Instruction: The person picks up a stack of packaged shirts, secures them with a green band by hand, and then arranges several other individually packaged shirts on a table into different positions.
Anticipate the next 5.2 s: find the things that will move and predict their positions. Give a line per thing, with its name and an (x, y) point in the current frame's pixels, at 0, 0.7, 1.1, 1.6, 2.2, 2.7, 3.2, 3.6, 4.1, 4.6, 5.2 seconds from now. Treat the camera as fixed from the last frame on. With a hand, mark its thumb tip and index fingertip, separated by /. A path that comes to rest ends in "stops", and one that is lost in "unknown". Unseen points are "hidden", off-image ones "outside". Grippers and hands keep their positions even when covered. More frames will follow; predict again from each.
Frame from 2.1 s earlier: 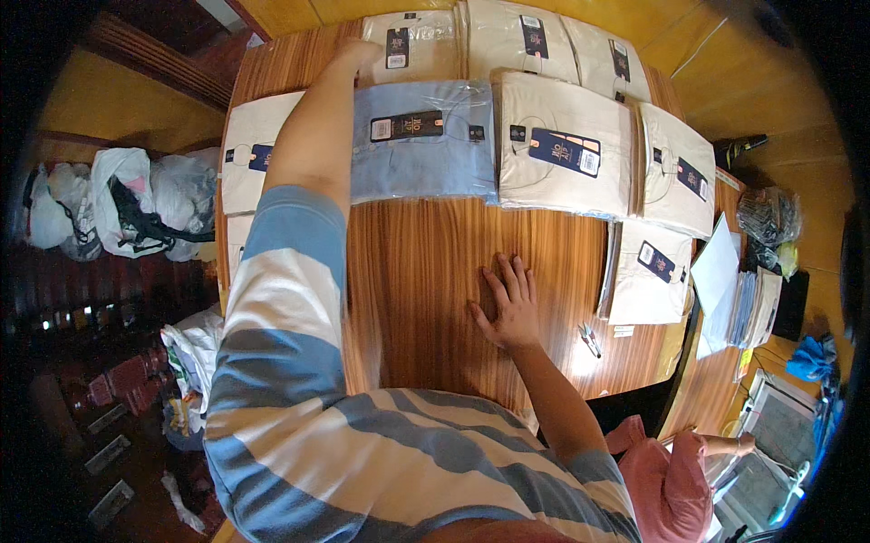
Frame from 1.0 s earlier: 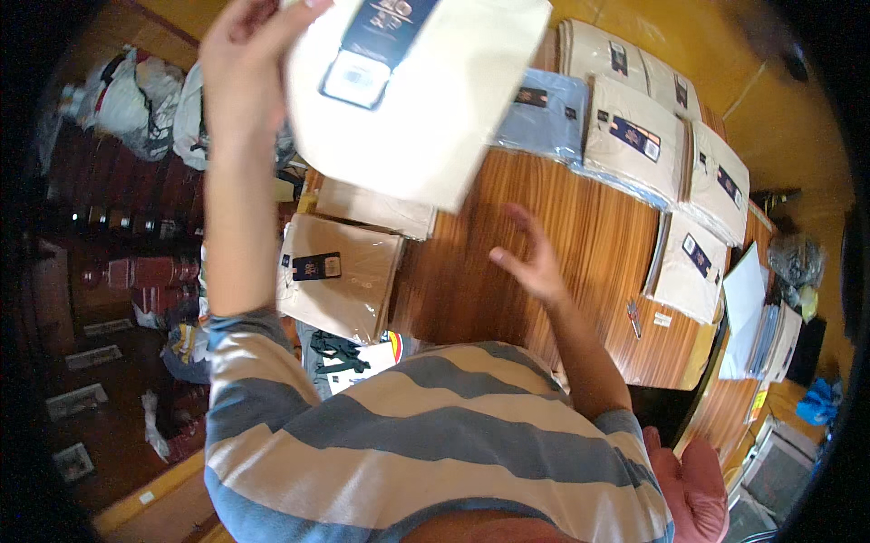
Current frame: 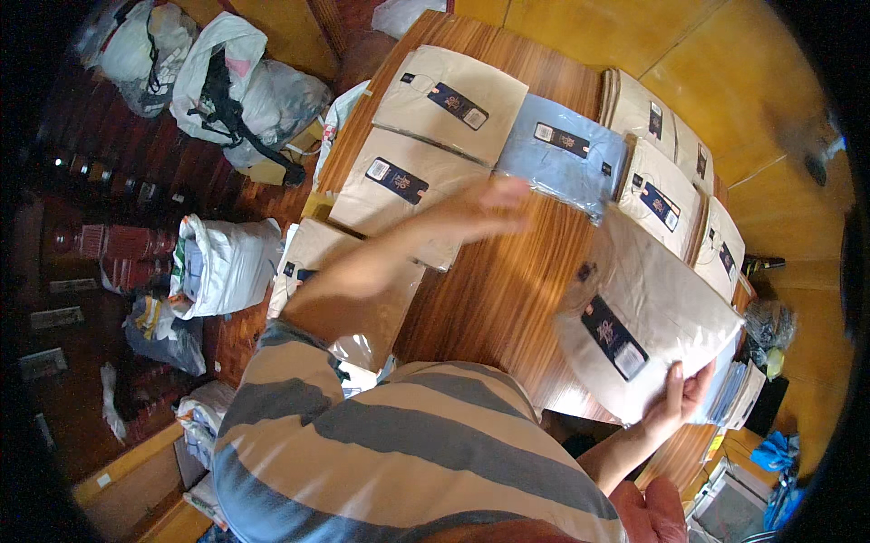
cream shirt in clear packaging: (646, 319) (586, 311) (565, 331) (573, 301) (488, 105) (469, 95) stops
cream shirt in clear packaging: (643, 113) (643, 113) (643, 113) (643, 113) (643, 113) (643, 113) (643, 119) (652, 72) (538, 324) (543, 358) (422, 203)
left hand: (524, 221)/(522, 192) (486, 218)/(474, 188) (499, 149)/(483, 99) (478, 128)/(451, 88) (408, 74)/(396, 87) (395, 84)/(385, 89) (403, 82)/(380, 77) (494, 76)/(493, 59) (484, 230)/(543, 237) (492, 320)/(503, 322) (362, 187)/(348, 173)
right hand: (678, 365)/(705, 342) (630, 339)/(650, 316) (603, 346)/(617, 323) (609, 320)/(622, 295) (534, 110)/(542, 105) (528, 101)/(543, 99) (607, 121)/(620, 116) (680, 82)/(675, 73) (623, 379)/(619, 352) (574, 381)/(574, 367) (456, 220)/(468, 211)

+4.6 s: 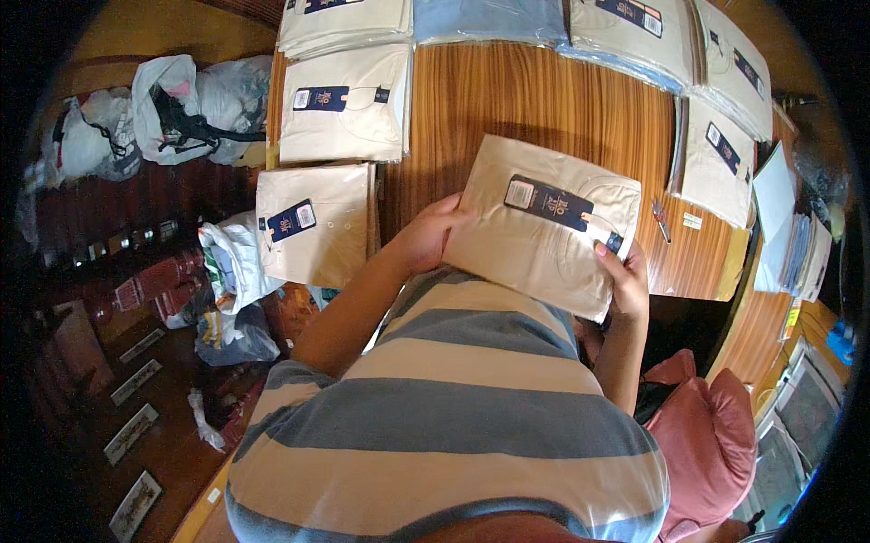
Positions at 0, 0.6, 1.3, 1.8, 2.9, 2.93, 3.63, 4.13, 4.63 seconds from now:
cream shirt in clear packaging: (544, 224) (345, 109) (362, 90) stops
cream shirt in clear packaging: outside outside outside outside outside hidden (635, 255) (679, 253) (722, 225)
left hand: (468, 196)/(492, 196) (301, 124)/(288, 119) (307, 110)/(278, 98) outside unknown
right hand: (597, 248)/(597, 230) (388, 107)/(406, 95) (531, 180)/(549, 146) (553, 196)/(571, 155) (541, 202)/(557, 162) (542, 200)/(558, 160) (623, 241)/(654, 200) (661, 258)/(674, 235) (734, 263)/(738, 244)

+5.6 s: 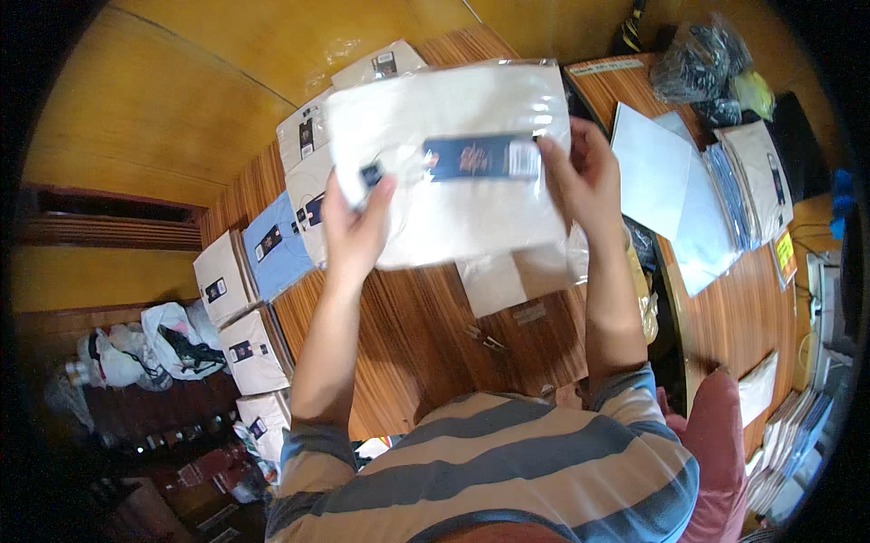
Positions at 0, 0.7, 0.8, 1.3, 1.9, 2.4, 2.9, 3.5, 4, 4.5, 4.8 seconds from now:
cream shirt in clear packaging: (449, 163) (413, 130) (427, 125) (413, 119) (413, 119) (413, 119) hidden hidden hidden hidden hidden
cream shirt in clear packaging: (304, 133) (304, 133) (304, 133) (321, 128) (236, 101) (474, 204) (467, 119) (459, 121) stops
left hand: (389, 181)/(373, 161) (418, 135)/(375, 115) (393, 127)/(352, 109) (298, 153)/(293, 162) (217, 154)/(219, 131) (322, 206)/(291, 161) (407, 134)/(378, 119) (444, 129)/(418, 97) stops
right hand: (541, 141)/(552, 123) (519, 85)/(539, 77) (524, 88)/(542, 76) (550, 107)/(568, 92) (501, 231)/(524, 188) (537, 236)/(547, 201) (507, 78)/(536, 72) (484, 79)/(491, 57) (484, 83)/(492, 62) stops

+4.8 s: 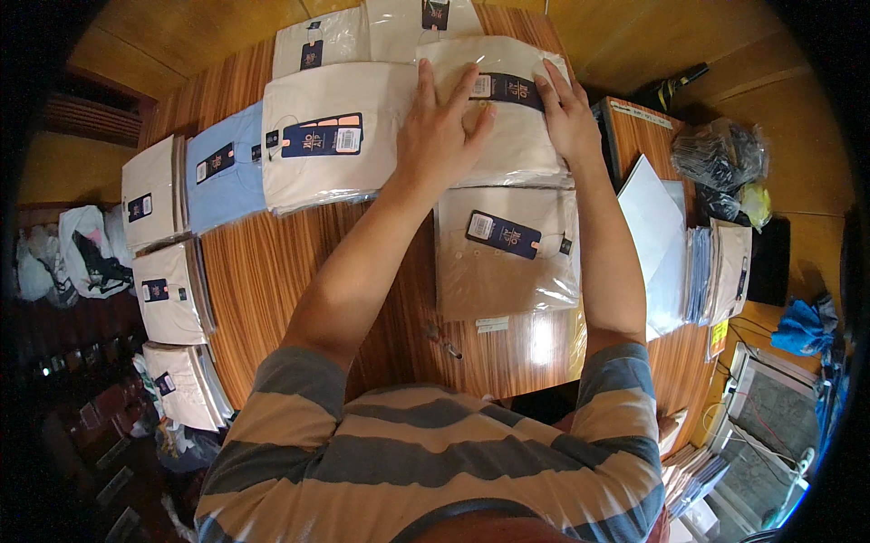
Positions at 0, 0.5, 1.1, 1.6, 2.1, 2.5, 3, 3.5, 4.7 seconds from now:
cream shirt in clear packaging: (318, 46) (318, 46) (318, 46) (318, 46) (318, 46) (327, 48) (259, 40) (197, 313) (319, 399)
left hand: (493, 111)/(475, 65) (492, 110)/(473, 65) (500, 109)/(479, 48) (495, 168)/(525, 109) (331, 57)/(313, 40) (294, 58)/(295, 68) (232, 21)/(224, 17) (125, 329)/(110, 296) (264, 433)/(261, 419)
right hand: (542, 81)/(551, 64) (540, 81)/(548, 64) (538, 71)/(542, 55) (573, 77)/(581, 59) (361, 388)/(360, 383) (360, 367)/(357, 367) (367, 357)/(360, 355) (351, 386)/(336, 356) (350, 407)/(341, 393)

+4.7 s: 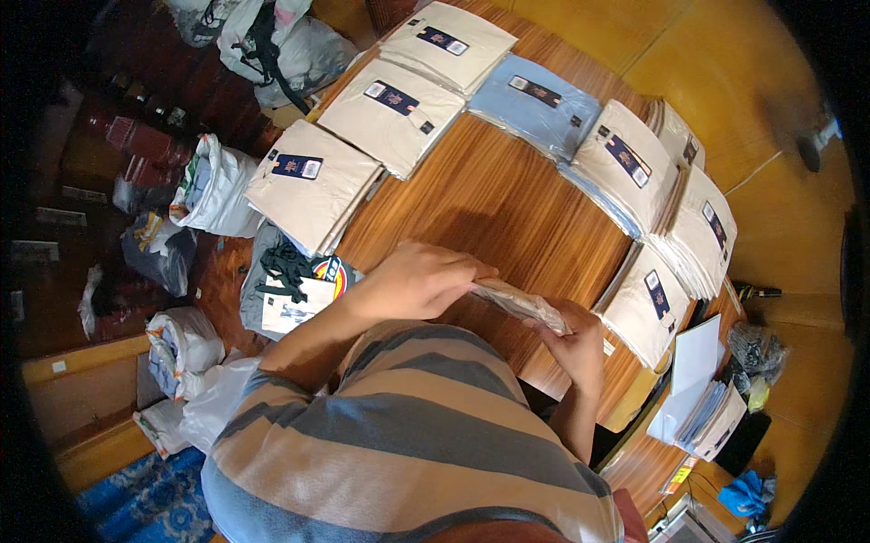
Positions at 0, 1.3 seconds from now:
cream shirt in clear packaging: (514, 301) (501, 241)
left hand: (468, 289)/(485, 275) (423, 230)/(456, 220)
right hand: (537, 324)/(543, 308) (556, 272)/(579, 260)

